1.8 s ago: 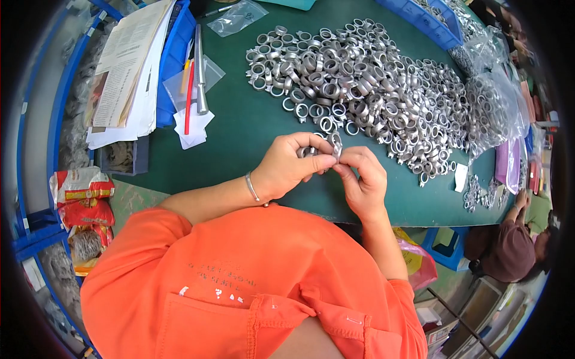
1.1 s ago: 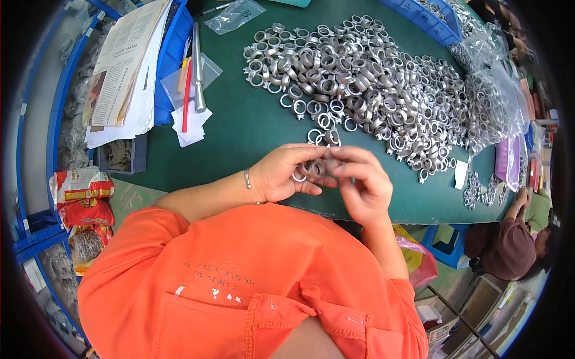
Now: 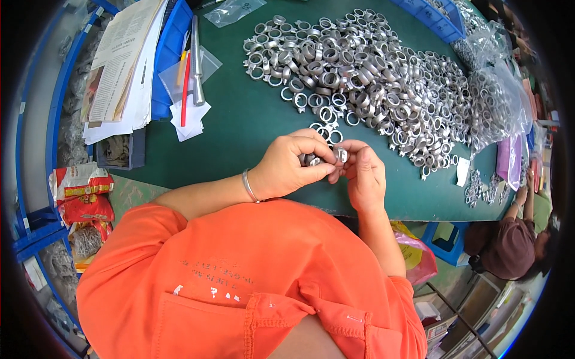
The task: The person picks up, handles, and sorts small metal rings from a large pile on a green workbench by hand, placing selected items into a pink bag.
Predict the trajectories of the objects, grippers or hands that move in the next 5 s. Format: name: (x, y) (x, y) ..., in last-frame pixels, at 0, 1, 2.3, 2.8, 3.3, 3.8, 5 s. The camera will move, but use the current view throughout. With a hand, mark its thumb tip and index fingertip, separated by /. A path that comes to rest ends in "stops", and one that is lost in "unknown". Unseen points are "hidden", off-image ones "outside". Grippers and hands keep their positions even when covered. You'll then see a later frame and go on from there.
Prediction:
bunch of metal rings: (311, 160) (292, 168) (296, 164) (309, 158) (295, 146) (299, 154) (279, 148)
silver metal ring: (341, 155) (335, 141) hidden hidden hidden hidden hidden
silver metal ring: hidden hidden (337, 138) (339, 158) (374, 162) (355, 168) hidden
left hand: (329, 166)/(332, 163) (309, 147)/(312, 151) (317, 147)/(316, 149) (330, 167)/(332, 163) (316, 154)/(311, 144) (320, 160)/(319, 157) (300, 136)/(295, 134)
right hand: (360, 148)/(339, 146) (331, 156)/(334, 148) (344, 148)/(343, 143) (354, 149)/(340, 149) (382, 170)/(383, 147) (341, 159)/(337, 157) (326, 144)/(323, 132)

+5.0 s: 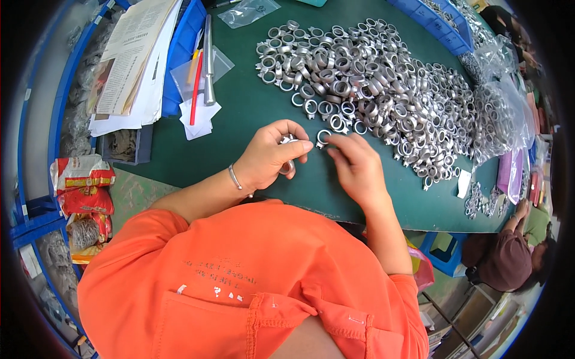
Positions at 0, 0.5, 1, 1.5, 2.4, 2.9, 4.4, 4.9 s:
bunch of metal rings: (287, 153) (303, 157) (307, 162) (305, 176) (303, 168) (306, 173) (311, 179) (301, 156)
silver metal ring: hidden (341, 179) (347, 166) hidden hidden hidden hidden hidden
silver metal ring: (324, 137) (331, 153) (333, 160) (316, 168) hidden hidden hidden hidden
silver metal ring: hidden hidden hidden hidden (335, 144) (337, 154) (341, 163) hidden
left hand: (309, 142)/(304, 139) (325, 160)/(323, 158) (326, 165)/(324, 159) (318, 141)/(329, 162) (313, 138)/(322, 150) (320, 146)/(329, 156) (328, 169)/(331, 170) (299, 121)/(314, 138)
right hand: (334, 150)/(332, 139) (340, 154)/(331, 160) (335, 166)/(330, 156) (332, 172)/(325, 159) (336, 152)/(338, 147) (333, 164)/(354, 157) (341, 168)/(342, 168) (343, 140)/(348, 139)

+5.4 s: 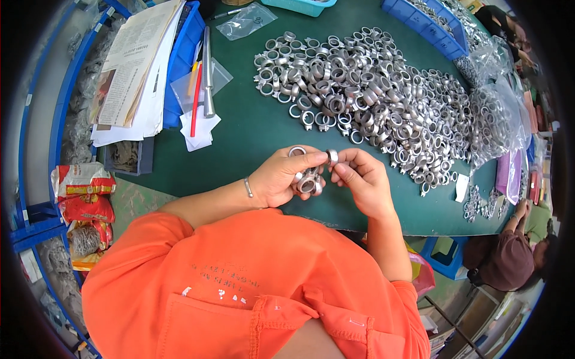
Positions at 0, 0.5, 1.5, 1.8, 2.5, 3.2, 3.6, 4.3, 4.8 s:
bunch of metal rings: (305, 175) (306, 172) (424, 248) (386, 269) hidden hidden hidden hidden hidden
silver metal ring: hidden hidden hidden hidden hidden hidden (411, 173) (422, 162) (392, 174)
left hand: (320, 152)/(324, 162) (322, 164)/(323, 164) (334, 109)/(340, 98) (269, 63)/(264, 49) (297, 76)/(291, 75) (377, 160)/(382, 158) (367, 159)/(376, 154) (367, 164)/(381, 150) (386, 179)/(397, 165)
right hand: (337, 167)/(334, 162) (339, 173)/(353, 162) (441, 248)/(443, 234) (401, 277)/(395, 271) (388, 196)/(401, 187) (382, 183)/(390, 179) (407, 179)/(410, 179) (419, 169)/(422, 168) (394, 185)/(398, 177)

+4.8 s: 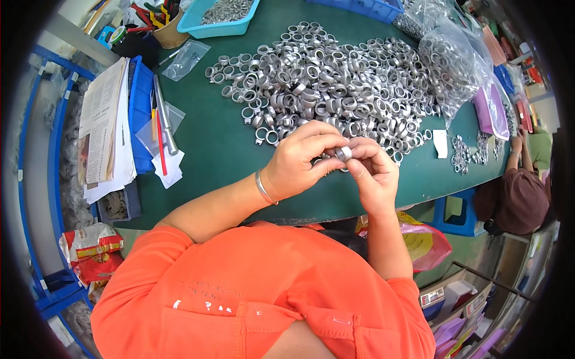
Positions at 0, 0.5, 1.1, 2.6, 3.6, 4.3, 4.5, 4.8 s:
silver metal ring: (343, 153) (321, 161) hidden hidden hidden hidden hidden hidden
silver metal ring: hidden hidden hidden (326, 172) (331, 188) (308, 185) (307, 188) (308, 200)
silver metal ring: hidden hidden hidden hidden (366, 165) (344, 194) (343, 196) (317, 202)
left hand: (340, 160)/(345, 142) (322, 166)/(318, 154) (304, 152)/(302, 147) (315, 176)/(314, 170) (323, 186)/(334, 173) (332, 196)/(332, 190) (330, 197)/(331, 193) (322, 179)/(333, 188)
right hand: (349, 163)/(351, 154) (330, 167)/(328, 158) (489, 52)/(485, 45) (334, 169)/(329, 154) (370, 172)/(372, 167) (344, 200)/(345, 196) (343, 201)/(345, 197) (335, 212)/(331, 209)

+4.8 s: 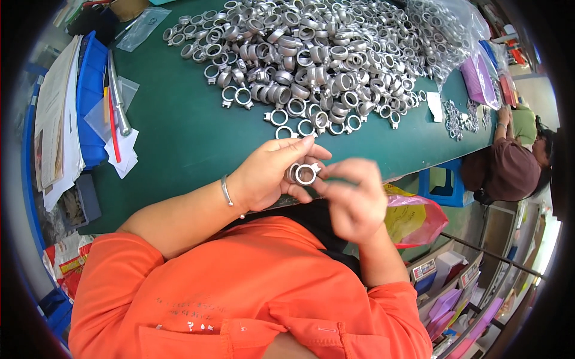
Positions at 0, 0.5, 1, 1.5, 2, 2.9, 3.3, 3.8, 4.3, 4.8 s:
bunch of metal rings: hidden (297, 158) (295, 161) (299, 166) (296, 165) (296, 161) (293, 175) (289, 153) (293, 167) (298, 176)
silver metal ring: hidden hidden hidden hidden (341, 114) (331, 162) hidden hidden hidden hidden
silver metal ring: hidden hidden hidden hidden hidden (337, 123) (338, 124) (330, 149) (331, 158) hidden
left hand: (312, 145)/(325, 156) (323, 166)/(323, 157) (323, 168)/(323, 165) (322, 168)/(324, 165) (319, 156)/(317, 158) (322, 169)/(325, 159) (310, 147)/(319, 150) (317, 152)/(319, 153) (321, 173)/(322, 166) (312, 149)/(319, 159)
right hand: (331, 185)/(328, 182) (338, 166)/(346, 161) (336, 172)/(344, 165) (341, 169)/(339, 156) (343, 124)/(348, 117) (337, 164)/(336, 142) (344, 135)/(345, 124) (329, 162)/(333, 155) (355, 145)/(332, 139) (347, 152)/(349, 142)

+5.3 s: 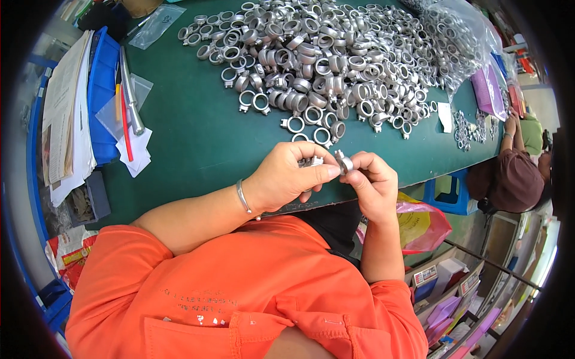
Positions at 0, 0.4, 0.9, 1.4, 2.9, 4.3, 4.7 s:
bunch of metal rings: (311, 162) (313, 168) (311, 182) (308, 165) (380, 193) hidden hidden
left hand: (336, 169)/(333, 170) (334, 175)/(334, 169) (327, 158)/(339, 163) (329, 150)/(327, 155) (317, 156)/(324, 145) (310, 165)/(312, 158) (313, 169)/(314, 161)
right hand: (346, 172)/(347, 170) (352, 163)/(352, 148) (353, 175)/(365, 169) (343, 138)/(346, 136) (401, 172)/(390, 166) (327, 159)/(329, 148) (324, 174)/(337, 143)

